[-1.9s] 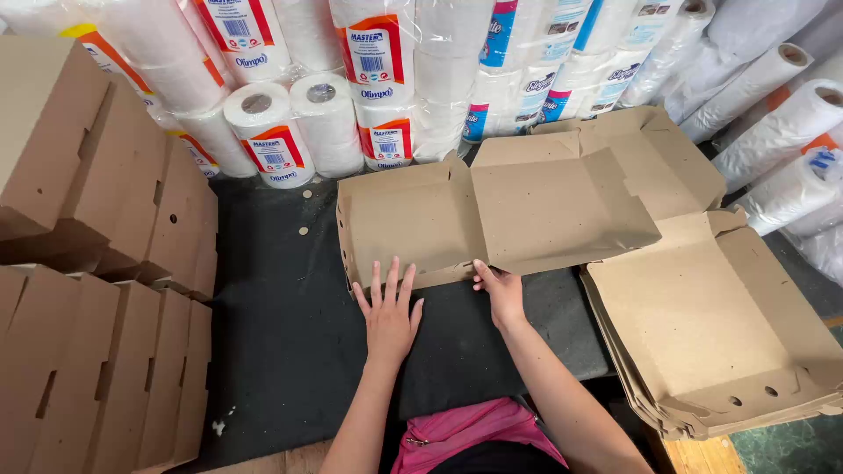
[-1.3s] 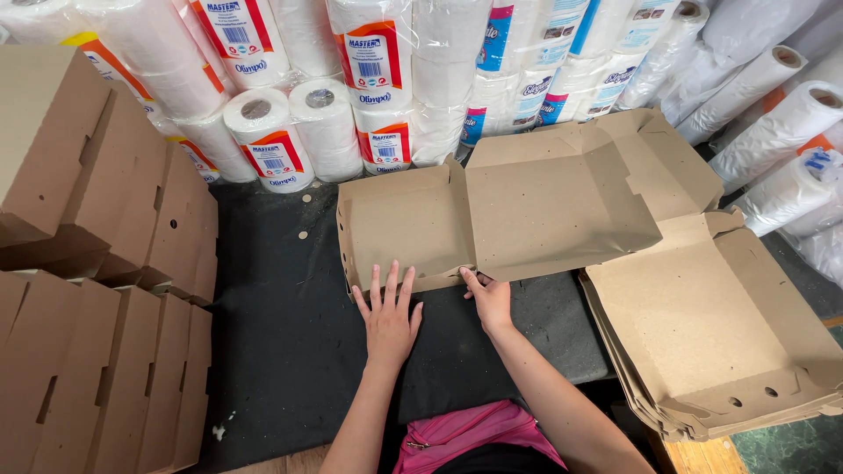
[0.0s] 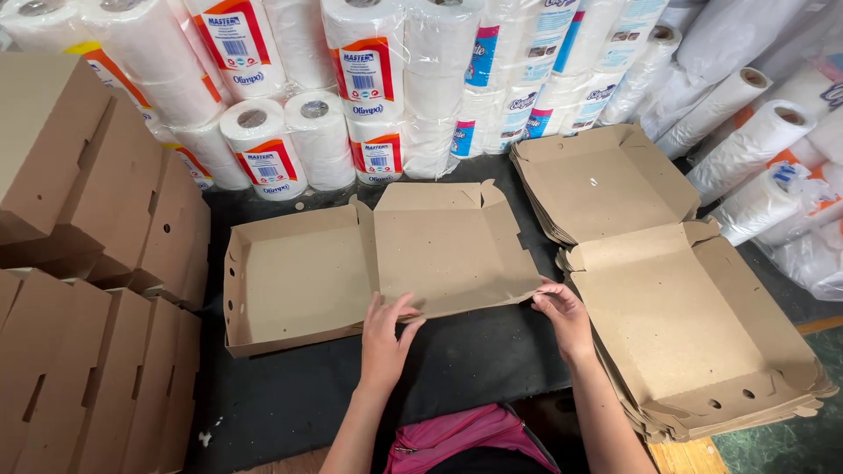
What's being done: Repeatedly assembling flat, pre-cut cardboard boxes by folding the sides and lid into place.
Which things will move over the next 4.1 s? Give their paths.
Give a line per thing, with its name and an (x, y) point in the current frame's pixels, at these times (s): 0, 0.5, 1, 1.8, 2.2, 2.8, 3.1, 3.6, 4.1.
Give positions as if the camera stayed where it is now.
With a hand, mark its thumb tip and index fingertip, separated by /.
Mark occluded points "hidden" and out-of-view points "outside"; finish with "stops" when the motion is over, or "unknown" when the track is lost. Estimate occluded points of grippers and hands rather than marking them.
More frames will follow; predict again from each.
brown cardboard pizza box: (378, 263) (377, 261) (377, 262) (408, 256) (411, 248) (389, 214) (377, 207) (376, 212) (369, 223)
left hand: (422, 319)/(414, 297) (418, 304)/(416, 300) (420, 306)/(418, 305) (395, 168)/(396, 161) (408, 138)/(415, 136) (218, 117)/(289, 106) (193, 162)/(272, 130) (182, 282)/(235, 212) (248, 324)/(271, 280)
right hand: (535, 298)/(538, 290) (522, 293)/(523, 290) (514, 291)/(524, 278) (550, 251)/(557, 215) (559, 223)/(562, 175) (477, 272)/(469, 252) (409, 334)/(407, 328) (401, 334)/(418, 323) (442, 274)/(450, 269)

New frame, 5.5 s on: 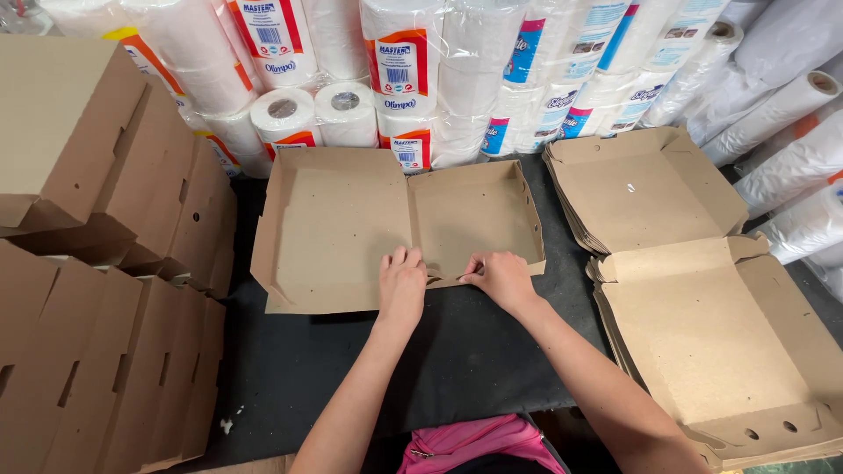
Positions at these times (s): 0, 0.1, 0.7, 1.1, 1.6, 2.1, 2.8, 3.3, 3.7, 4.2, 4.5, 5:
brown cardboard pizza box: (408, 230) (419, 227) (472, 230) (475, 227) (476, 225) (476, 224) (436, 235) (462, 244) (454, 242) (453, 245) (455, 246) (448, 241)
left hand: (422, 278)/(418, 280) (427, 280)/(421, 277) (419, 307)/(421, 298) (337, 300)/(336, 297) (356, 298)/(350, 300) (359, 288)/(342, 275) (341, 187)/(303, 175) (391, 227)/(397, 168) (398, 297)/(382, 240) (381, 283)/(376, 257) (391, 291)/(382, 265) (382, 302)/(378, 273)
right hand: (464, 282)/(468, 278) (475, 279)/(479, 276) (450, 311)/(442, 288) (454, 276)/(453, 276) (456, 272)/(456, 270) (453, 274)/(452, 272) (561, 245)/(570, 230) (520, 286)/(523, 270) (551, 265)/(522, 261) (526, 277)/(516, 260) (529, 280)/(524, 263) (519, 281)/(516, 269)

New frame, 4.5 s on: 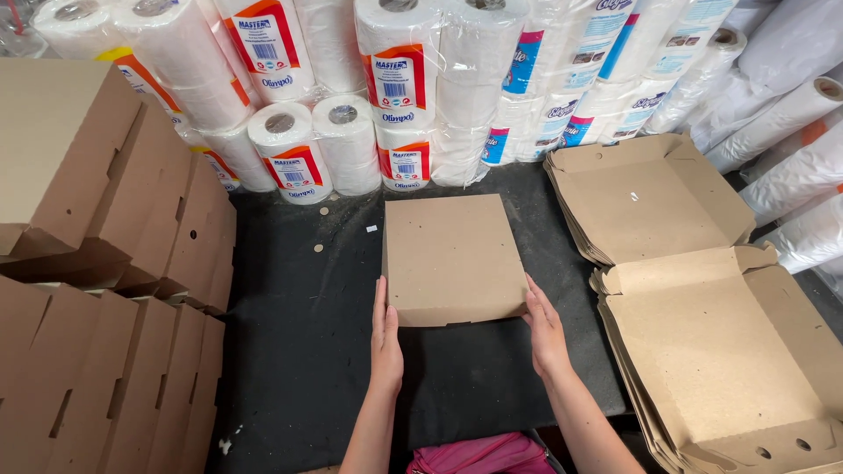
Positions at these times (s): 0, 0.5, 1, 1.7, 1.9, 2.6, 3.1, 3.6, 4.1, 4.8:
brown cardboard pizza box: (454, 259) (448, 251) (271, 173) outside outside (35, 118) stops
brown cardboard pizza box with white mark: (674, 258) (674, 258) (674, 258) (674, 258) (674, 258) (674, 258) (674, 258) (674, 258) (693, 275) (711, 259)
left hand: (389, 306)/(380, 279) (381, 317)/(376, 287) (228, 400)/(176, 349) outside outside outside (550, 318)/(564, 289) (657, 448)/(688, 439) (709, 406)/(725, 407) (638, 327)/(645, 349)
right hand: (530, 293)/(525, 275) (520, 294)/(517, 281) (391, 212)/(391, 198) outside/(54, 12) (16, 10)/(61, 15) (119, 117)/(135, 85) (577, 378)/(568, 347) outside outside outside

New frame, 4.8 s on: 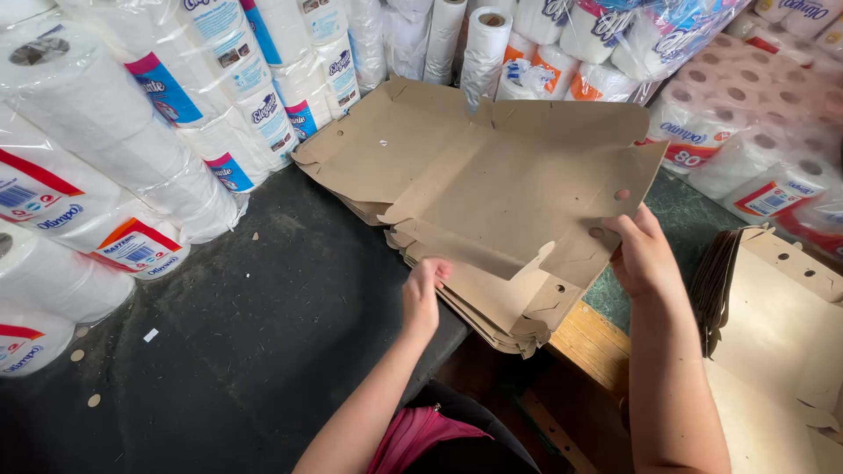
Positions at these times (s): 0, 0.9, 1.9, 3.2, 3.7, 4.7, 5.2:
brown cardboard pizza box with white mark: (448, 171) (429, 160) (295, 233) (206, 274) stops
left hand: (426, 259)/(448, 269) (294, 174)/(334, 177) (92, 321)/(150, 263) (259, 412)/(240, 415) (246, 414)/(234, 414) (250, 411)/(231, 415) (222, 443)/(217, 444)
right hand: (608, 218)/(607, 197) (603, 199)/(611, 177) (432, 354)/(447, 339) (371, 323)/(345, 315) (374, 306)/(371, 305) (330, 340)/(324, 329) (271, 388)/(270, 389)

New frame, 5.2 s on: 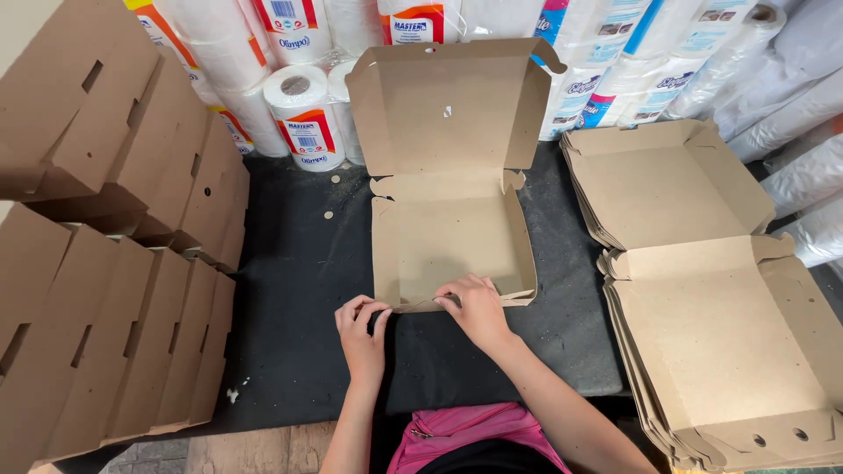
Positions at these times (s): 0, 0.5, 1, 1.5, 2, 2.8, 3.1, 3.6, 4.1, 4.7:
brown cardboard pizza box with white mark: (447, 183) (447, 181) (445, 182) (454, 202) (516, 222) (505, 223) (504, 218) (494, 215) (475, 218) (411, 248)
left hand: (387, 309)/(384, 307) (413, 303)/(411, 304) (442, 310)/(442, 303) (424, 300)/(418, 277) (418, 295)/(432, 274) (431, 292)/(431, 261) (427, 292)/(431, 262) (426, 294)/(431, 265) (415, 288)/(409, 288) (377, 319)/(370, 297)
right hand: (439, 300)/(438, 300) (437, 303)/(438, 301) (457, 279)/(458, 260) (533, 197)/(538, 189) (595, 277)/(576, 279) (502, 273)/(503, 282) (505, 265)/(502, 279) (484, 270)/(486, 290) (472, 281)/(473, 288) (554, 317)/(570, 293)

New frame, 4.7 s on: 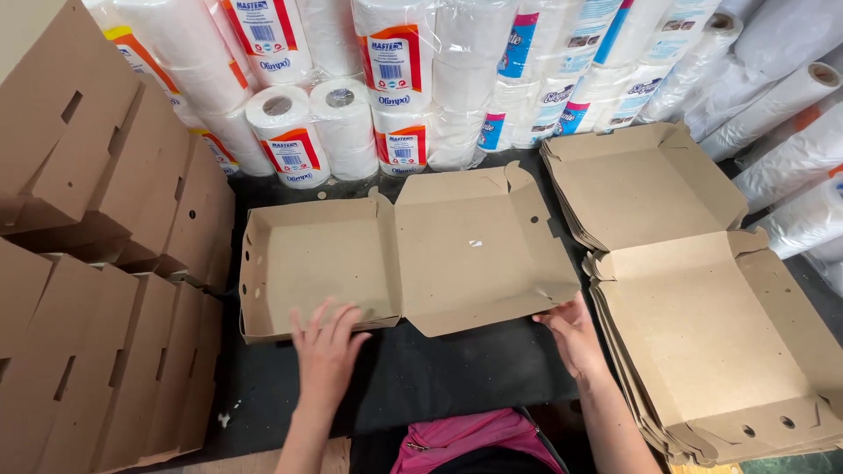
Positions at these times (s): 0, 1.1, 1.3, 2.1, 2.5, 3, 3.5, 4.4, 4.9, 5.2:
brown cardboard pizza box with white mark: (399, 261) (397, 257) (395, 253) (435, 254) (413, 222) (359, 212) (381, 239) (387, 241) stops
left hand: (368, 334)/(359, 311) (439, 299)/(442, 297) (439, 299)/(442, 299) (439, 128)/(448, 127) (287, 99)/(348, 89) (173, 280)/(224, 200) (276, 314)/(262, 301) (398, 293)/(391, 295) (401, 287)/(397, 291) (406, 291)/(400, 291)
right hand: (543, 320)/(557, 296) (534, 289)/(536, 288) (539, 280)/(571, 257) (588, 253)/(603, 200) (527, 273)/(525, 257) (412, 328)/(409, 327) (458, 284)/(462, 276) (454, 289)/(461, 286) stops

